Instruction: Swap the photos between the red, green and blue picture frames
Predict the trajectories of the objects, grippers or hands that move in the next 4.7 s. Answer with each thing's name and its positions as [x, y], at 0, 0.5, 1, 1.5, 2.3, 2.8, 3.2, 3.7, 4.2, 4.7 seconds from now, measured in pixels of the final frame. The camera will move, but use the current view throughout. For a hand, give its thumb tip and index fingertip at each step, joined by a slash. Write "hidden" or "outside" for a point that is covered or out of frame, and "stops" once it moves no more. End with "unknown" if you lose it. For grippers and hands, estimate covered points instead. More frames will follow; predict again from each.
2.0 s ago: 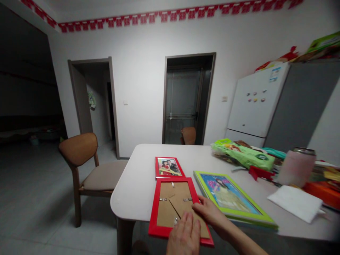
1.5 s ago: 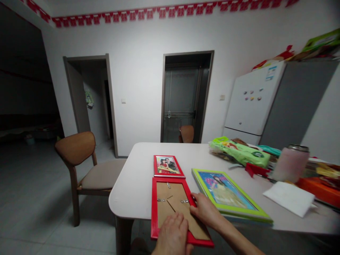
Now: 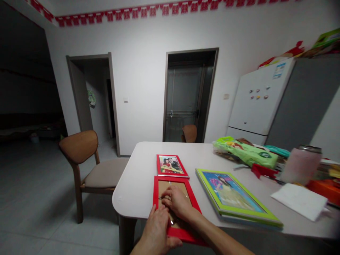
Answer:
red picture frame (purple wedding photo): [176, 205] [176, 206] [177, 206] [181, 208] [180, 205] [181, 200] [184, 202] [182, 208] [180, 206] [180, 206]
brown cardboard frame backing: [175, 203] [171, 205] [171, 203] [174, 197] [141, 201] [130, 198] stops
purple wedding photo with cream back: hidden hidden hidden hidden [179, 202] [178, 194] [154, 193] [156, 201] [157, 200] [159, 182]
left hand: [181, 249]/[175, 218] [182, 251]/[173, 218] [184, 248]/[175, 219] [166, 206]/[162, 191] [128, 201]/[131, 190] [190, 217]/[187, 192] [144, 197]/[143, 183] [140, 208]/[140, 197] [148, 214]/[148, 198] [158, 189]/[159, 180]
right hand: [165, 198]/[163, 199] [171, 188]/[168, 186] [180, 205]/[179, 197] [181, 199]/[177, 188] [197, 202]/[193, 191] [191, 190]/[194, 176] [199, 194]/[195, 183] [198, 202]/[196, 201] [170, 199]/[167, 191] [171, 183]/[167, 181]

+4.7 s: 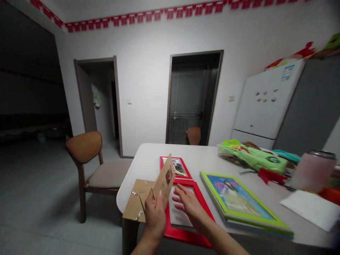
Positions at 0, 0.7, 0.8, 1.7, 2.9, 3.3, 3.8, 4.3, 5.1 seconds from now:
brown cardboard frame backing: [140, 200] [140, 200] [140, 200] [145, 198] [183, 203] [183, 204] [183, 205] [182, 203] [180, 204]
purple wedding photo with cream back: [164, 184] [187, 204] [187, 205] [186, 206] hidden hidden hidden hidden hidden
left hand: [163, 191]/[163, 182] [176, 229]/[173, 205] [177, 231]/[174, 207] [134, 221]/[136, 200] [180, 223]/[181, 212] [190, 246]/[183, 222] [189, 244]/[181, 218] [186, 243]/[179, 223] [183, 251]/[177, 222]
right hand: [176, 186]/[172, 183] [195, 193]/[187, 189] [194, 193]/[188, 191] [147, 217]/[148, 202] [203, 223]/[194, 207] [197, 211]/[192, 210] [197, 202]/[195, 206] [191, 231]/[182, 231] [173, 199]/[168, 200]

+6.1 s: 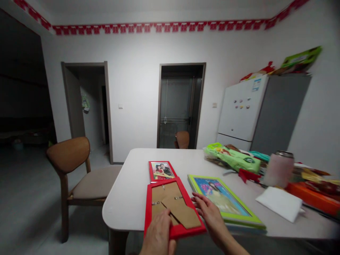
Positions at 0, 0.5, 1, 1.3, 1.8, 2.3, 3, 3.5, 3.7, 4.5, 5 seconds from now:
red picture frame (purple wedding photo): [171, 208] [204, 182] [220, 194] [222, 196] stops
red picture frame (red-dress couple photo): [162, 171] [162, 171] [162, 171] [162, 171] [165, 175] [169, 188] [172, 200] [156, 193] [159, 198] [166, 207] [166, 207]
brown cardboard frame backing: hidden hidden hidden hidden hidden hidden hidden [160, 194] [159, 197] [163, 203] [165, 205]
purple wedding photo with cream back: hidden [203, 180] [219, 192] [222, 195] stops
red-dress couple photo with white back: [162, 171] [162, 171] [162, 171] [162, 171] [165, 174] [169, 187] [172, 198] hidden hidden hidden hidden
left hand: [173, 243]/[176, 217] [198, 196]/[188, 182] [210, 213]/[207, 198] [177, 204]/[172, 193] [166, 210]/[164, 194] [173, 223]/[170, 199] [190, 232]/[189, 215] [154, 196]/[146, 183] [148, 210]/[141, 198] [160, 238]/[159, 217] [160, 239]/[159, 213]
right hand: [190, 198]/[186, 195] [218, 185]/[210, 180] [239, 193]/[231, 190] [192, 186]/[187, 178] [171, 196]/[164, 186] [179, 213]/[169, 201] [190, 202]/[187, 193] [173, 203]/[169, 192] [167, 212]/[163, 203] [169, 222]/[161, 221] [177, 201]/[173, 200]

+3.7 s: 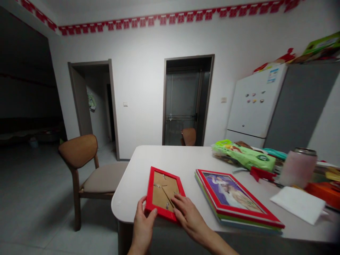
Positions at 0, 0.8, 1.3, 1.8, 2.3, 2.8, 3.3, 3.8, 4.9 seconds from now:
red picture frame (red-dress couple photo): [166, 194] [173, 203] [173, 203] [175, 204] [175, 206] [175, 206] [177, 208] [177, 208] [176, 203]
brown cardboard frame backing: [166, 193] [170, 198] [171, 201] [169, 202] [167, 205] [170, 204] [170, 201] [143, 199] [124, 202]
red-dress couple photo with white back: hidden hidden hidden hidden hidden hidden hidden [175, 203] [172, 197]
left hand: [155, 205]/[148, 193] [168, 233]/[167, 212] [168, 234]/[166, 209] [169, 237]/[166, 210] [171, 241]/[168, 212] [172, 242]/[168, 212] [169, 230]/[165, 206] [134, 200]/[135, 190] [190, 216]/[186, 191]
right hand: [175, 208]/[171, 199] [176, 217]/[168, 216] [185, 197]/[181, 197] [169, 195]/[166, 195] [166, 188]/[166, 188] [169, 189]/[166, 184] [180, 205]/[174, 194] [176, 193]/[174, 186] [185, 188]/[186, 177]

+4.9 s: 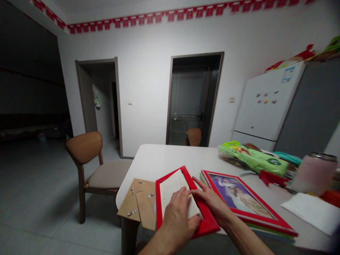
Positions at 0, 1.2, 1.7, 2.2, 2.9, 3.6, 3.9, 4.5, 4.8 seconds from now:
brown cardboard frame backing: [140, 201] [140, 201] [140, 201] [140, 201] [138, 198] [143, 191] [175, 199] [185, 204] [180, 203]
red-dress couple photo with white back: [178, 196] [159, 201] [161, 182] [188, 203] [182, 205] [185, 204] hidden hidden hidden
left hand: [197, 217]/[193, 191] [151, 216]/[153, 200] [160, 188]/[162, 182] [169, 212]/[165, 196] [146, 228]/[146, 200] [135, 211]/[138, 196] [171, 222]/[171, 205] [177, 225]/[178, 222] [182, 249]/[177, 220]
right hand: [192, 188]/[192, 177] [177, 198]/[176, 190] [174, 184]/[170, 182] [197, 193]/[189, 188] [184, 196]/[183, 190] [152, 206]/[151, 190] [192, 214]/[184, 199] [200, 222]/[189, 211] [193, 205]/[187, 201]

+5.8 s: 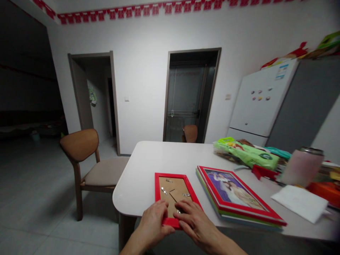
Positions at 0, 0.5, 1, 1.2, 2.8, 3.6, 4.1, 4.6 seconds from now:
red picture frame (purple wedding photo): [234, 191] [234, 191] [234, 191] [234, 191] [234, 191] [240, 196] [193, 175] [180, 169]
red picture frame (red-dress couple photo): [176, 198] [177, 200] [177, 204] [177, 205] [183, 181] [237, 184] [196, 167] [181, 162]
brown cardboard frame backing: [175, 196] [176, 198] [175, 204] [176, 205] hidden hidden hidden hidden
red-dress couple photo with white back: hidden hidden hidden hidden hidden [237, 182] [197, 165] [181, 161]
stacked green and blue picture frames: [235, 217] [235, 217] [235, 217] [235, 217] [235, 217] [241, 214] [191, 188] [180, 182]
left hand: [175, 232]/[171, 206] [173, 237]/[171, 208] [173, 241]/[170, 212] [173, 245]/[169, 209] [188, 200]/[184, 199] [230, 193]/[221, 184] unknown
right hand: [181, 222]/[173, 219] [166, 195]/[161, 195] unknown

